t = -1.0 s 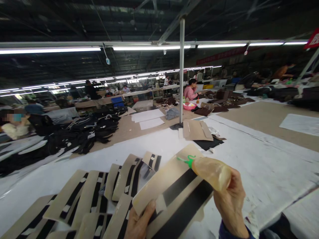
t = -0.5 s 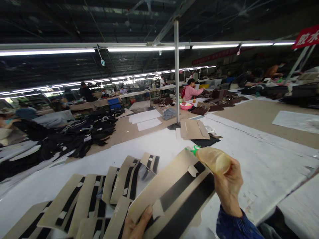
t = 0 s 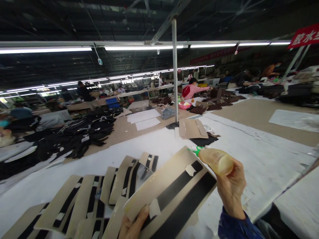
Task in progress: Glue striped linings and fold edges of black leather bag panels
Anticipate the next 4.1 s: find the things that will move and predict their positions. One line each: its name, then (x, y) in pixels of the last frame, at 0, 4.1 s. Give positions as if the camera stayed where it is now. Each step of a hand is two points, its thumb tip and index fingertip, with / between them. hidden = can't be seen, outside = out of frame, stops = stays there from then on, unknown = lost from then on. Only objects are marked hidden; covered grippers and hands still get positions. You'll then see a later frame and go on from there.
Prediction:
glue bottle with green nozzle: (215, 161) outside
right hand: (210, 165)/(221, 159) outside

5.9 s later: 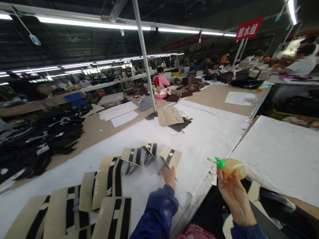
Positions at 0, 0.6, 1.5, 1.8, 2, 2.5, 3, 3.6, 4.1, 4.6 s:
glue bottle with green nozzle: (232, 168) (220, 166) (237, 166) (239, 169) (237, 169) (245, 168) (245, 170) (237, 171) (228, 170) (225, 171)
beige-lined bag panel with one black stripe: hidden (170, 165) (175, 194) (176, 195) (176, 195) (173, 182) (186, 181) (183, 190) (202, 213) (196, 207)
right hand: (232, 167)/(229, 163) (221, 165)/(217, 161) (240, 166)/(228, 159) (243, 169)/(230, 161) (241, 169)/(228, 162) (249, 169)/(233, 159) (250, 170)/(237, 161) (241, 171)/(231, 164) (233, 171)/(223, 166) (229, 171)/(220, 166)

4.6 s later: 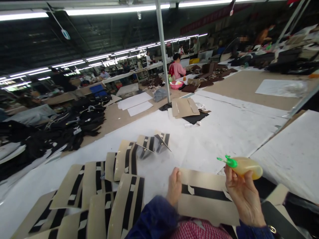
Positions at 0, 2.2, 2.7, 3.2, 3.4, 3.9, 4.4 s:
glue bottle with green nozzle: (245, 167) (202, 166) (196, 157) (188, 169) (196, 156) (190, 165) (200, 142)
beige-lined bag panel with one black stripe: (207, 196) (193, 164) (187, 172) (183, 167) (179, 169) (178, 163) (170, 168)
left hand: (181, 171)/(182, 175) (169, 175)/(174, 162) (166, 173)/(171, 164) (165, 171)/(169, 160) (163, 170)/(167, 160) (159, 168)/(162, 159) (154, 171)/(157, 162)
right hand: (250, 168)/(240, 161) (207, 169)/(204, 164) (192, 162)/(202, 156) (183, 170)/(193, 159) (186, 164)/(198, 154) (185, 164)/(195, 158) (192, 146)/(204, 144)

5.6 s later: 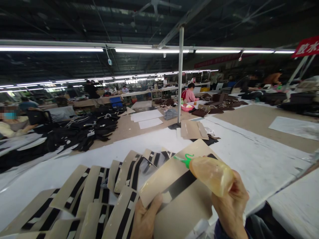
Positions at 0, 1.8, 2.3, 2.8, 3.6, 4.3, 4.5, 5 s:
glue bottle with green nozzle: (210, 174) (227, 166) (193, 197) (232, 171) outside outside outside (235, 207)
beige-lined bag panel with one black stripe: (179, 191) (177, 195) (192, 180) (191, 197) (191, 154) stops
beige-lined bag panel with two black stripes: hidden hidden hidden hidden outside outside (243, 237) (201, 202)
left hand: (160, 190)/(159, 188) (152, 197)/(151, 192) (168, 184)/(169, 178) (168, 192)/(172, 191) (194, 157)/(192, 155) outside (222, 213)/(220, 219) (188, 195)/(189, 199)
right hand: (211, 173)/(217, 170) (221, 168)/(234, 167) (204, 189)/(196, 191) (223, 172)/(237, 171) outside outside outside (236, 205)/(232, 202)

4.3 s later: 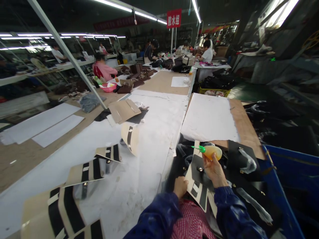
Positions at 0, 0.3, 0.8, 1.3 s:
glue bottle with green nozzle: (212, 153) (209, 146) (168, 153) (162, 154)
beige-lined bag panel with two black stripes: (196, 184) (174, 170) (148, 171) (148, 172)
left hand: (190, 175)/(189, 175) (161, 166)/(162, 170) (138, 176)/(141, 176) (141, 173)/(144, 172)
right hand: (214, 150)/(210, 148) (209, 145)/(206, 142) (167, 151)/(165, 151) (161, 154)/(162, 152)

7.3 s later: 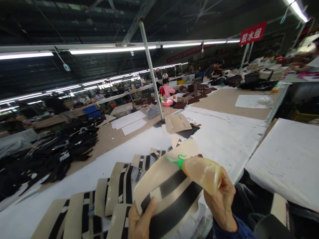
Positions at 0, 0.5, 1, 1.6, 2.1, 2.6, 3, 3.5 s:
glue bottle with green nozzle: hidden hidden (203, 162) (203, 167) (252, 174) (293, 227) outside outside
beige-lined bag panel with two black stripes: (168, 191) (167, 192) (168, 193) (171, 194) (196, 202) (197, 155) (200, 156) (200, 156)
left hand: (154, 203)/(149, 200) (147, 201)/(141, 191) (151, 195)/(146, 187) (156, 196)/(154, 188) (182, 196)/(181, 190) (200, 164)/(196, 160) (257, 235)/(254, 230) (257, 217)/(256, 218)

